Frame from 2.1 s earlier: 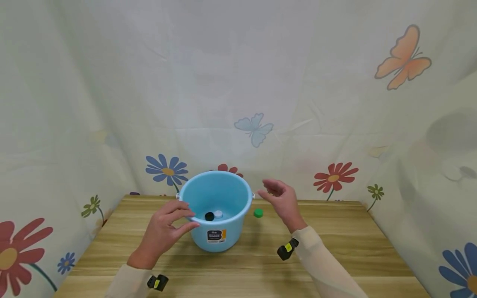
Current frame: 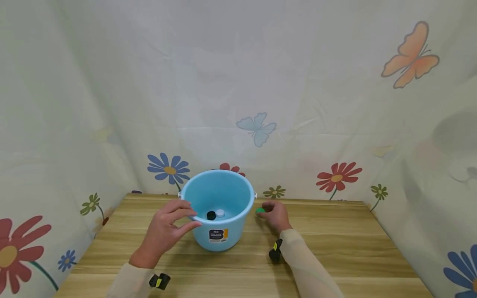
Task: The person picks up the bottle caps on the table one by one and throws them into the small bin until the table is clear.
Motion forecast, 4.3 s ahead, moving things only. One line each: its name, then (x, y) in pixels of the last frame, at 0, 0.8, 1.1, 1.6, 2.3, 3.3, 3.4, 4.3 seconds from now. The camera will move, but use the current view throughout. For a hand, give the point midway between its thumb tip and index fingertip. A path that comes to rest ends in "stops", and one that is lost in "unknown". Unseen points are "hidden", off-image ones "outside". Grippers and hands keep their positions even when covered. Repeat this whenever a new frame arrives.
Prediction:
green bottle cap: (261, 211) (261, 211) (261, 211) (261, 211) (264, 214) (267, 209) (268, 208) (270, 198)
right hand: (255, 207) (255, 210) (255, 210) (255, 210) (257, 212) (260, 208) (260, 207) (261, 197)

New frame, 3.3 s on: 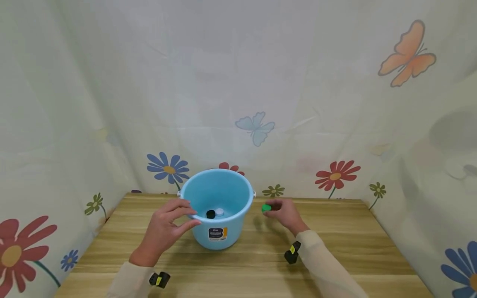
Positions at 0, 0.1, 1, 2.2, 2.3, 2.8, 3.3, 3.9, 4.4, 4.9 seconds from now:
green bottle cap: (266, 208) (267, 207) (268, 197) (251, 185) (249, 185) (238, 185) (234, 187) (230, 188) stops
right hand: (259, 207) (259, 206) (260, 196) (244, 185) (242, 184) (232, 184) (228, 186) (225, 188) stops

